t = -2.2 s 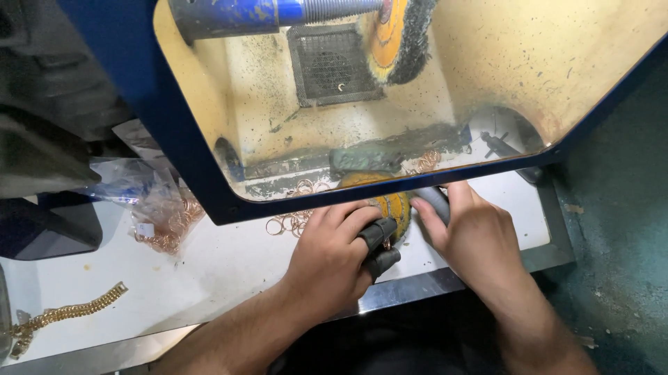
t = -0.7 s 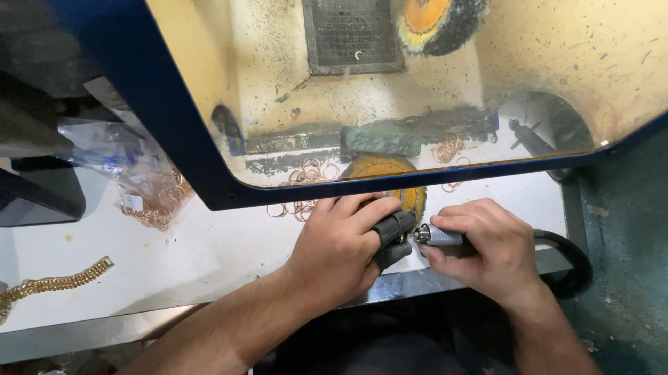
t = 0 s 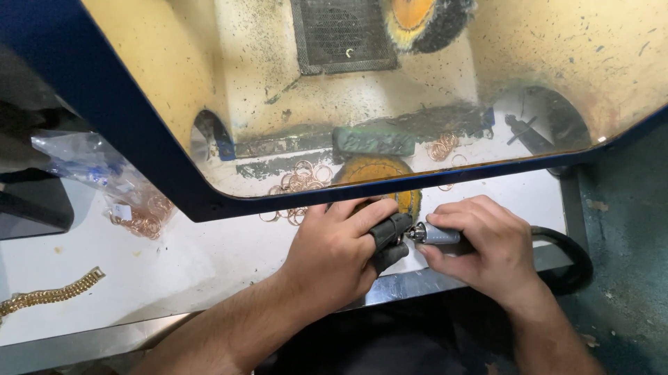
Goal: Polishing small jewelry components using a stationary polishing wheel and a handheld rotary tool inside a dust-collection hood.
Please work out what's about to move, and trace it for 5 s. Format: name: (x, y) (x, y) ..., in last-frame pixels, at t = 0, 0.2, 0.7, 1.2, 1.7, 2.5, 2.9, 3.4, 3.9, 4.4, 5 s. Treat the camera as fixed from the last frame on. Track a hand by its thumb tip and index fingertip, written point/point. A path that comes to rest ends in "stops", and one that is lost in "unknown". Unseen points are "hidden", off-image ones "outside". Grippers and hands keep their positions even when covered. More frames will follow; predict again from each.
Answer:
left hand: (396, 247)/(389, 225) (391, 245)/(391, 225) (397, 244)/(396, 221) (375, 247)/(392, 221) (383, 246)/(395, 223) (390, 244)/(396, 221) (391, 243)/(398, 223) (387, 239)/(394, 224) (395, 241)/(402, 220) (386, 238)/(400, 222) (399, 240)/(400, 221)

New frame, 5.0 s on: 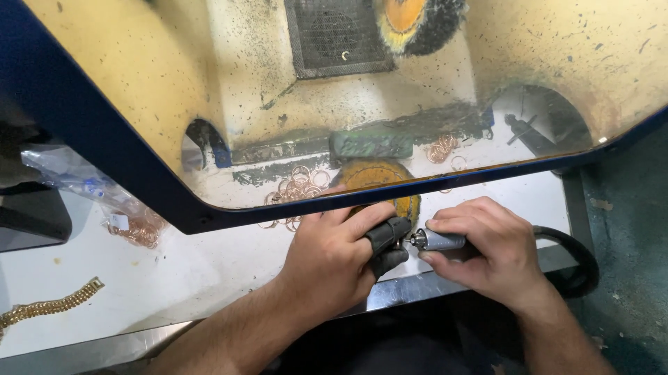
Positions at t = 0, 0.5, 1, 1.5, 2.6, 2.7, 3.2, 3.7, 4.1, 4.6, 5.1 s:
grey handheld rotary tool: (444, 241) (443, 240) (443, 237) (443, 241) (442, 241) (445, 241) (444, 238) (443, 241) (443, 241) (443, 240) (495, 222)
right hand: (419, 253)/(432, 225) (420, 253)/(433, 224) (418, 249)/(431, 222) (418, 252)/(432, 227) (418, 251)/(435, 227) (421, 254)/(435, 228) (418, 248)/(433, 223) (417, 252)/(433, 227) (418, 253)/(433, 226) (417, 251)/(432, 226) (469, 222)/(498, 208)

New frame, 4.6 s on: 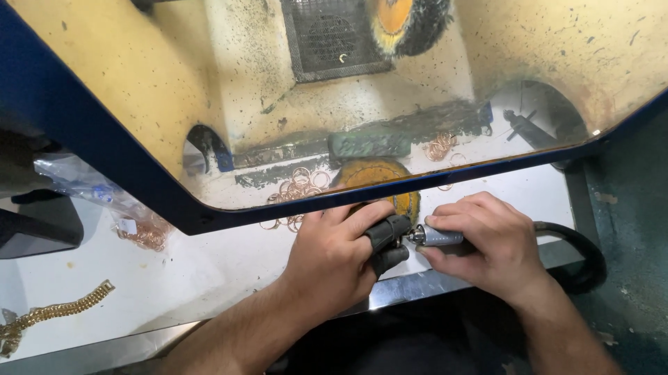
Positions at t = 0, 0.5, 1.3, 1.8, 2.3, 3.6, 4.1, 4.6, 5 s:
grey handheld rotary tool: (443, 236) (495, 217) (494, 214) (496, 213) (526, 199) (429, 208) (490, 220) (417, 220) (429, 216)
small rose-gold ring: (400, 241) (398, 241) (396, 245) (316, 211) hidden hidden hidden hidden hidden
small rose-gold ring: hidden hidden hidden hidden (445, 183) (392, 222) (388, 220) (384, 217) (393, 222)
left hand: (397, 244)/(397, 223) (403, 250)/(388, 223) (403, 255)/(391, 228) (313, 219)/(287, 185) (319, 317)/(327, 285) (322, 284)/(310, 245) (370, 279)/(369, 254) (384, 302)/(366, 268) (353, 290)/(356, 278)
right hand: (418, 248)/(432, 223) (468, 218)/(497, 204) (470, 215)/(497, 201) (473, 213)/(498, 198) (502, 194)/(528, 181) (402, 225)/(413, 189) (452, 227)/(467, 193) (397, 230)/(395, 199) (410, 226)/(409, 191)

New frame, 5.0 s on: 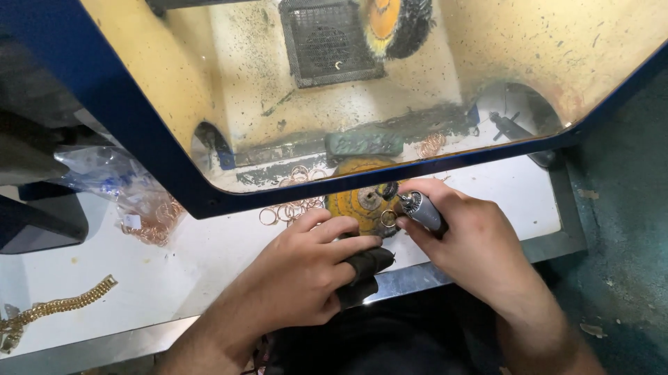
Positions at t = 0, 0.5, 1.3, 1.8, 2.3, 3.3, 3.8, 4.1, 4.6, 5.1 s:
grey handheld rotary tool: (423, 211) (421, 224) (404, 231) (421, 226) (428, 220) (473, 178) (440, 218) (447, 224) (430, 217) (428, 213)
small rose-gold ring: (388, 218) (392, 228) (384, 236) (392, 235) stops
left hand: (352, 282)/(355, 271) (334, 290)/(342, 279) (351, 264)/(341, 247) (396, 251)/(369, 235) (360, 254)/(363, 233) (390, 249)/(366, 238) (371, 250)/(365, 237) (377, 248)/(364, 239) (373, 244)/(372, 230) (374, 240)/(368, 232)
right hand: (405, 221)/(404, 188) (405, 233)/(401, 207) (408, 233)/(387, 202) (398, 226)/(406, 193) (390, 235)/(415, 192) (445, 184)/(460, 142) (410, 230)/(420, 187) (414, 235)/(432, 197) (398, 234)/(412, 199) (394, 231)/(411, 196)

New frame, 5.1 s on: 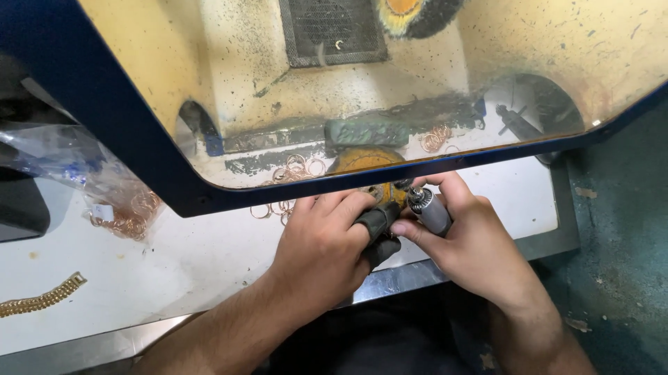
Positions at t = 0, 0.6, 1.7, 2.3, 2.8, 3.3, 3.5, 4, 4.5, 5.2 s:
grey handheld rotary tool: (431, 210) (433, 217) (463, 209) (443, 206) (463, 185) (447, 178) (456, 184) (449, 231) (438, 227) (437, 228)
left hand: (375, 238)/(368, 229) (380, 240)/(368, 231) (393, 244)/(366, 238) (396, 240)/(376, 222) (399, 245)/(369, 234) (402, 245)/(376, 224) (392, 243)/(372, 229) (366, 241)/(378, 223) (394, 242)/(373, 228) (370, 240)/(365, 238)
right hand: (395, 228)/(413, 191) (397, 234)/(412, 191) (448, 219)/(472, 188) (396, 238)/(449, 183) (444, 184)/(461, 144) (428, 176)/(440, 146) (421, 186)/(449, 167) (422, 234)/(440, 213) (413, 239)/(424, 210) (413, 242)/(423, 212)

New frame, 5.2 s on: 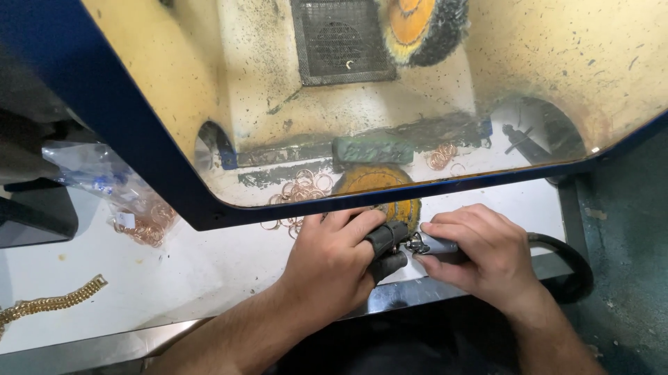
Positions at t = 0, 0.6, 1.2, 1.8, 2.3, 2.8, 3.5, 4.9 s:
grey handheld rotary tool: (439, 245) (464, 241) (441, 244) stops
left hand: (373, 254)/(368, 252) (394, 257)/(368, 252) (394, 256)/(381, 241) (371, 263)/(380, 241) (385, 255)/(379, 241) (369, 260)/(369, 254) (366, 265)/(369, 253) (370, 260)/(369, 254)
right hand: (415, 257)/(426, 228) (435, 244)/(455, 224) (413, 253)/(426, 228) stops

